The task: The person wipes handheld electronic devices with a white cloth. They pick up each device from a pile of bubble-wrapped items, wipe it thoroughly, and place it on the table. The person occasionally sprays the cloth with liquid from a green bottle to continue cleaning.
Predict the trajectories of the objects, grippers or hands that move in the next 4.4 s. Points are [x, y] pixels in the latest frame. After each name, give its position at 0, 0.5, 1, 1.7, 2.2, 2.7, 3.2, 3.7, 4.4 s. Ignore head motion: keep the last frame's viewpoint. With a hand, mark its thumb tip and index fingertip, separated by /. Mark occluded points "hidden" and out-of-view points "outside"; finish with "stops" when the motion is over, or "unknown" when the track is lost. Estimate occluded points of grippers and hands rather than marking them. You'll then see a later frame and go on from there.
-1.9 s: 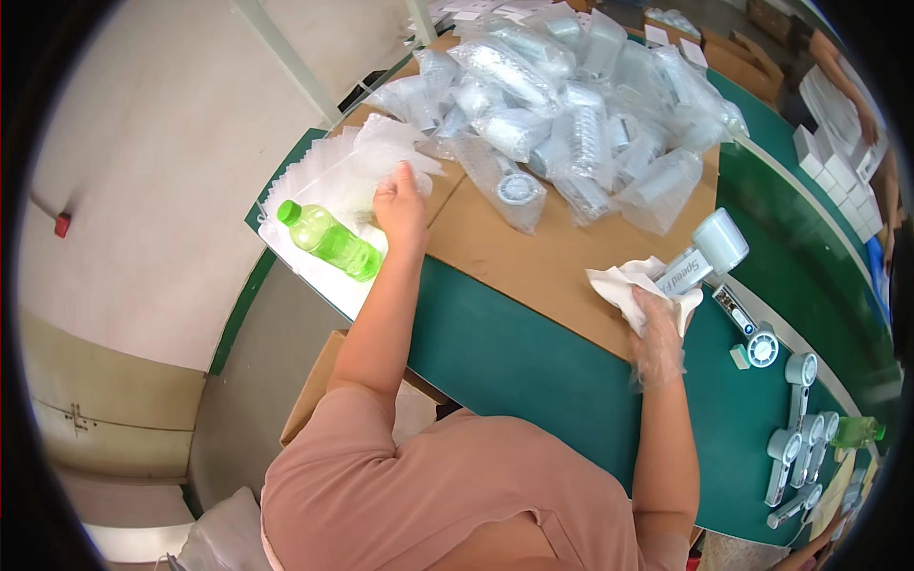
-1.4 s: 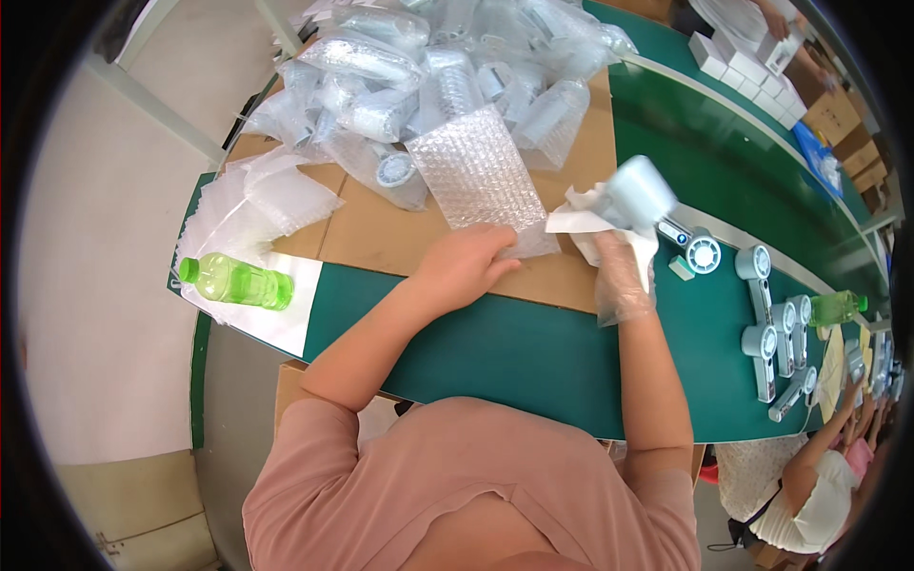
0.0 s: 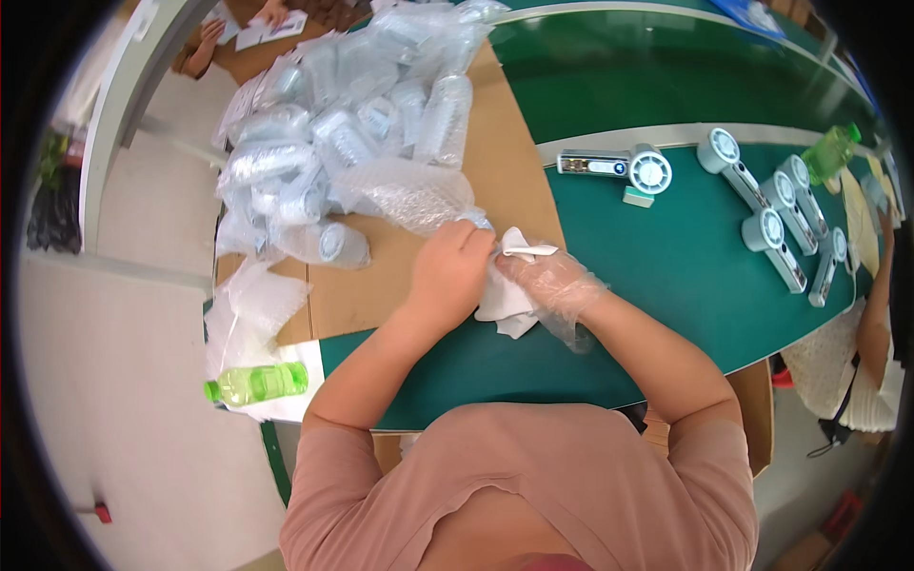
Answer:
white cloth: [510, 290] [504, 277] [499, 285] [503, 261] [499, 272] [514, 278] [528, 257] [523, 325] [560, 383]
light blue handheld fan: [478, 226] [472, 227] [471, 230] [494, 210] [478, 238] [477, 242] [471, 209] [486, 262] [492, 332]
bubble wrap bag: [410, 194] [406, 160] [406, 154] [456, 147] [415, 203] [416, 209] [412, 193] [487, 303] [480, 340]
left hand: [479, 244]/[477, 239] [461, 219]/[453, 195] [467, 226]/[459, 204] [493, 230]/[498, 221] [469, 242]/[450, 235] [467, 255]/[465, 243] [489, 229]/[488, 218] [468, 249]/[472, 261] [461, 277]/[464, 294]
right hand: [494, 259]/[505, 268] [517, 230]/[493, 241] [512, 239]/[488, 243] [525, 224]/[494, 229] [513, 290]/[510, 250] [511, 261]/[502, 243] [522, 244]/[522, 221] [545, 310]/[514, 281] [559, 365]/[545, 342]

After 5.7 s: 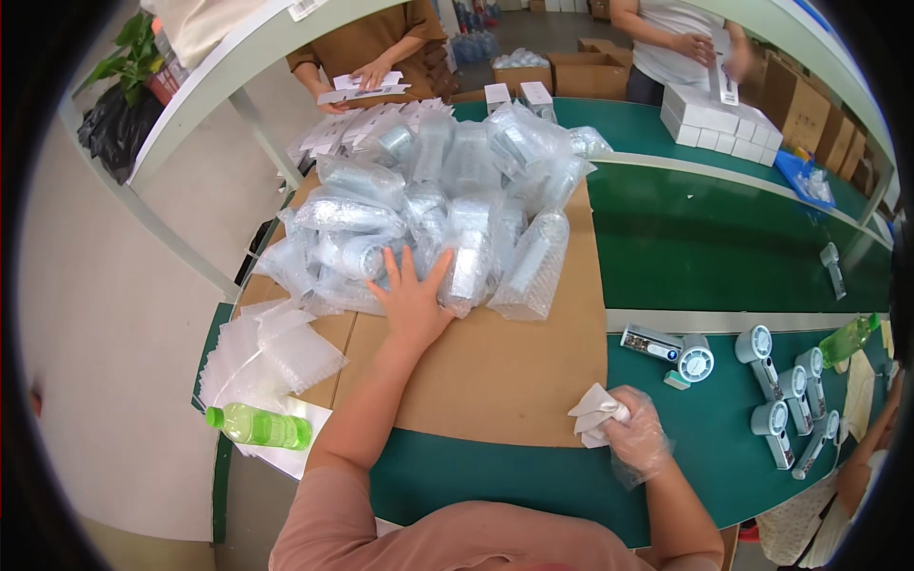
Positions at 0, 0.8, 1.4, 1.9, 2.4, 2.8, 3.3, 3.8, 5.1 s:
white cloth: [596, 414] [597, 415] [598, 413] [595, 413] [595, 414] [611, 401] [675, 381] [740, 367] [822, 354]
left hand: [456, 301]/[449, 251] [462, 247]/[447, 207] [446, 256]/[444, 216] [446, 270]/[443, 230] [445, 271]/[444, 232] [443, 272]/[442, 233] [439, 273]/[440, 234] [463, 291]/[466, 262] [557, 391]/[567, 366]
right hand: [603, 419]/[602, 406] [609, 423]/[607, 407] [608, 420]/[607, 403] [604, 420]/[605, 402] [605, 419]/[604, 404] [620, 401]/[614, 389] [724, 361]/[699, 337] [784, 358]/[772, 336] [808, 353]/[832, 321]

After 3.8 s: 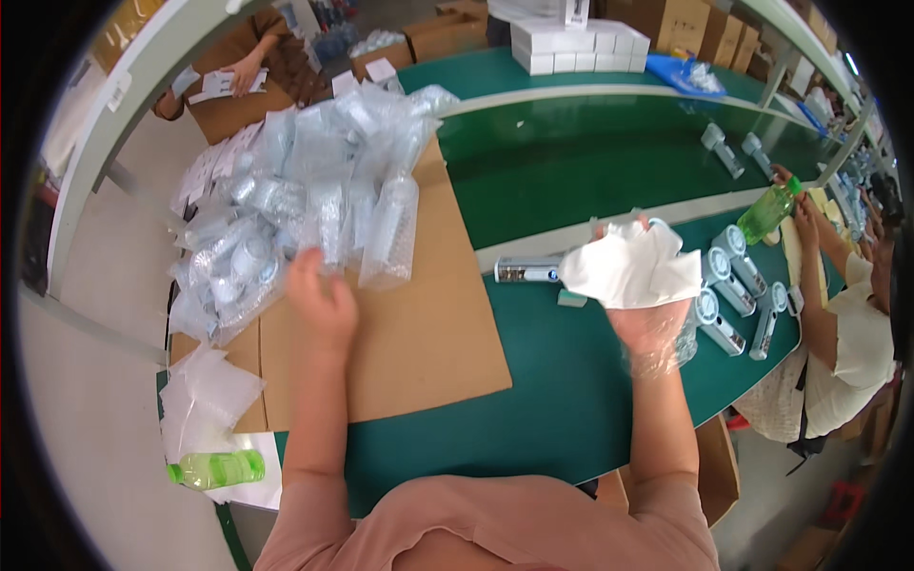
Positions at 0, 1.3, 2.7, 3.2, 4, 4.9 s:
white cloth: [631, 266] [733, 229] [429, 304] [394, 300] [438, 284] [430, 279]
green plastic bottle: [219, 468] [219, 468] [219, 468] [219, 468] [219, 468] [451, 376]
left hand: [334, 279]/[325, 252] [451, 345]/[450, 318] [383, 388]/[340, 354] [362, 293]/[367, 276] [206, 467]/[183, 474] [425, 337]/[476, 350]
right hand: [683, 243]/[658, 224] [715, 232]/[735, 193] [465, 267]/[442, 279] [433, 283]/[404, 325] [451, 272]/[430, 271] [455, 270]/[441, 278]

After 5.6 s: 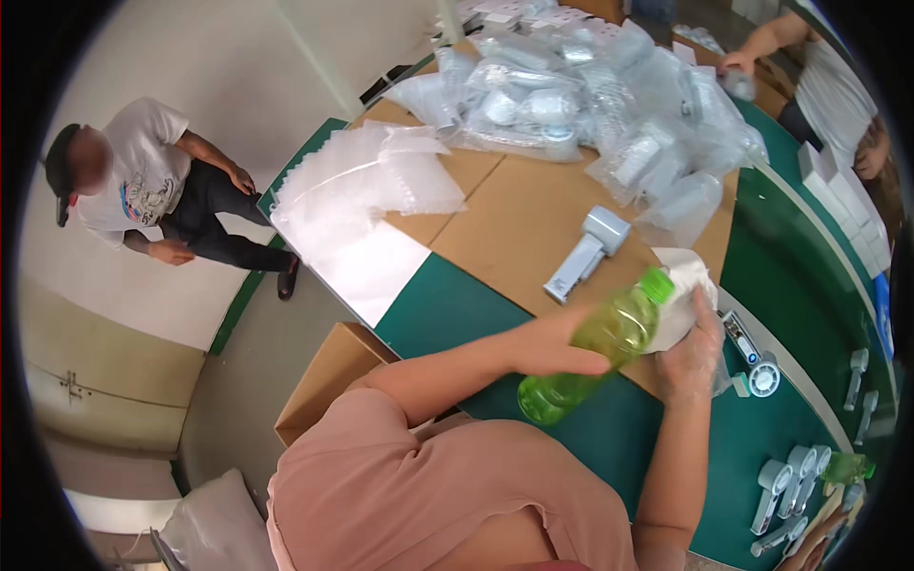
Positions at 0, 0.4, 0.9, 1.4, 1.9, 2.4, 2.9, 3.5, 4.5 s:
white cloth: [681, 293] [666, 301] [669, 301] [620, 300] [617, 284] [701, 281] [625, 301] [652, 309] [646, 289]
green plastic bottle: [596, 348] [323, 225] [338, 237] stops
light blue handheld fan: [587, 253] [587, 253] [587, 253] [592, 314] [602, 316] [670, 263] [665, 269] [692, 262] [702, 261]
left hand: [606, 369]/[628, 324] [342, 216]/[300, 211] [550, 285]/[540, 233] [573, 324]/[584, 296] [583, 330]/[582, 303] [634, 275]/[641, 290] [622, 341]/[630, 337] [419, 224]/[414, 221] [499, 182]/[491, 190]
right hand: [696, 286]/[680, 272] [702, 288]/[691, 277] [702, 288]/[692, 275] [644, 326]/[643, 291] [635, 289]/[646, 265] [708, 288]/[696, 262] [624, 303]/[610, 304] [665, 292]/[661, 280] [642, 285]/[636, 272]

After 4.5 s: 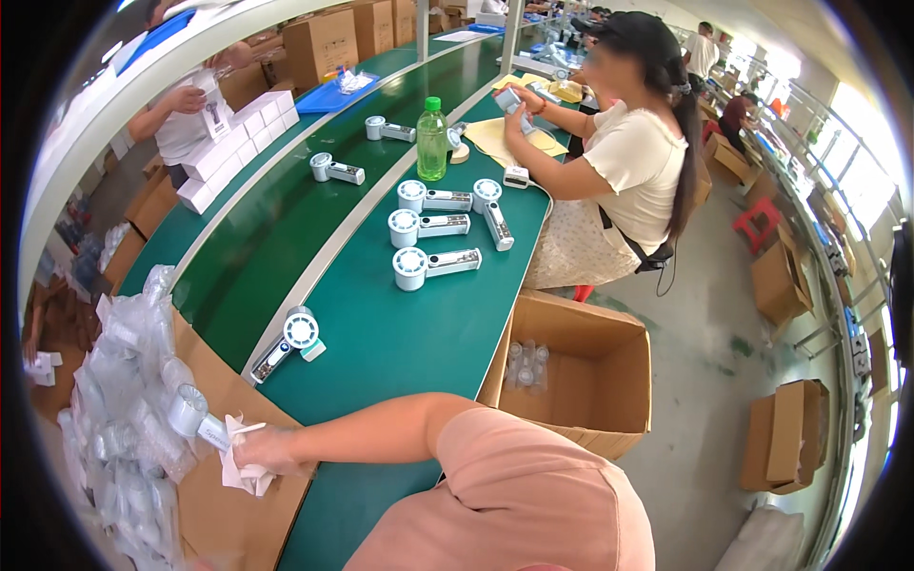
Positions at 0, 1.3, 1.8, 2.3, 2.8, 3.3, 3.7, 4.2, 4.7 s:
white cloth: [246, 457] [269, 453] [288, 485] [266, 484] [270, 498] [276, 518] [263, 515] [204, 372] [414, 196]
light blue handheld fan: [204, 423] [228, 448] [250, 493] [223, 471] [230, 475] [254, 527] [240, 508] [103, 462] [103, 459]
bubble wrap bag: hidden [212, 509] [209, 515] [168, 454] [200, 465] [232, 511] [233, 508] [104, 464] [106, 460]
left hand: [196, 560]/[204, 564] [249, 498]/[248, 503] [230, 505]/[237, 505] [232, 511]/[225, 509] [235, 497]/[231, 492] [221, 526]/[227, 524] [181, 508]/[188, 512] [137, 484]/[125, 479] [231, 489]/[223, 481]
right hand: [240, 465]/[236, 463] [251, 448]/[251, 441] [268, 487]/[273, 480] [244, 471]/[246, 470] [250, 479]/[256, 486] [279, 511]/[263, 505] [258, 514]/[230, 502] [209, 339]/[200, 333] [421, 200]/[413, 183]

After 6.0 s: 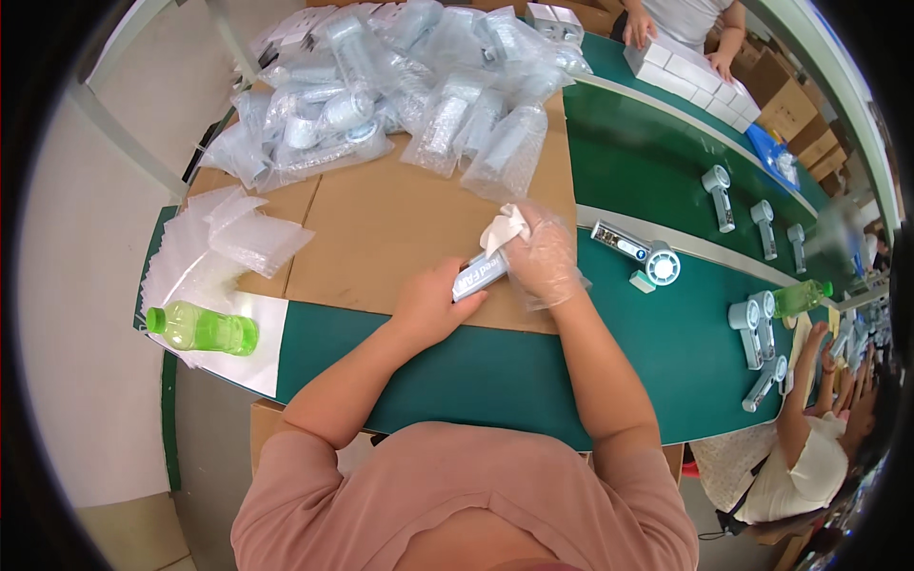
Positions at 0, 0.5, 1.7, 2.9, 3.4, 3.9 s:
white cloth: [504, 228] [499, 244] [520, 240] [469, 270] [464, 258] [494, 250]
light blue handheld fan: [486, 268] [517, 236] [533, 194] [435, 244] [433, 214] [472, 216]
bubble wrap bag: [263, 243] [263, 243] [241, 208] [387, 196] [411, 156] [469, 162]
left hand: [480, 297]/[466, 267] [490, 283]/[468, 244] [239, 210]/[254, 231] [420, 223]/[418, 224] [447, 237]/[443, 230] [467, 259]/[464, 237]
right hand: [510, 230]/[512, 206] [503, 231]/[496, 219] [506, 231]/[511, 222] [475, 276]/[463, 274] [460, 272]/[460, 265] [493, 222]/[468, 232]

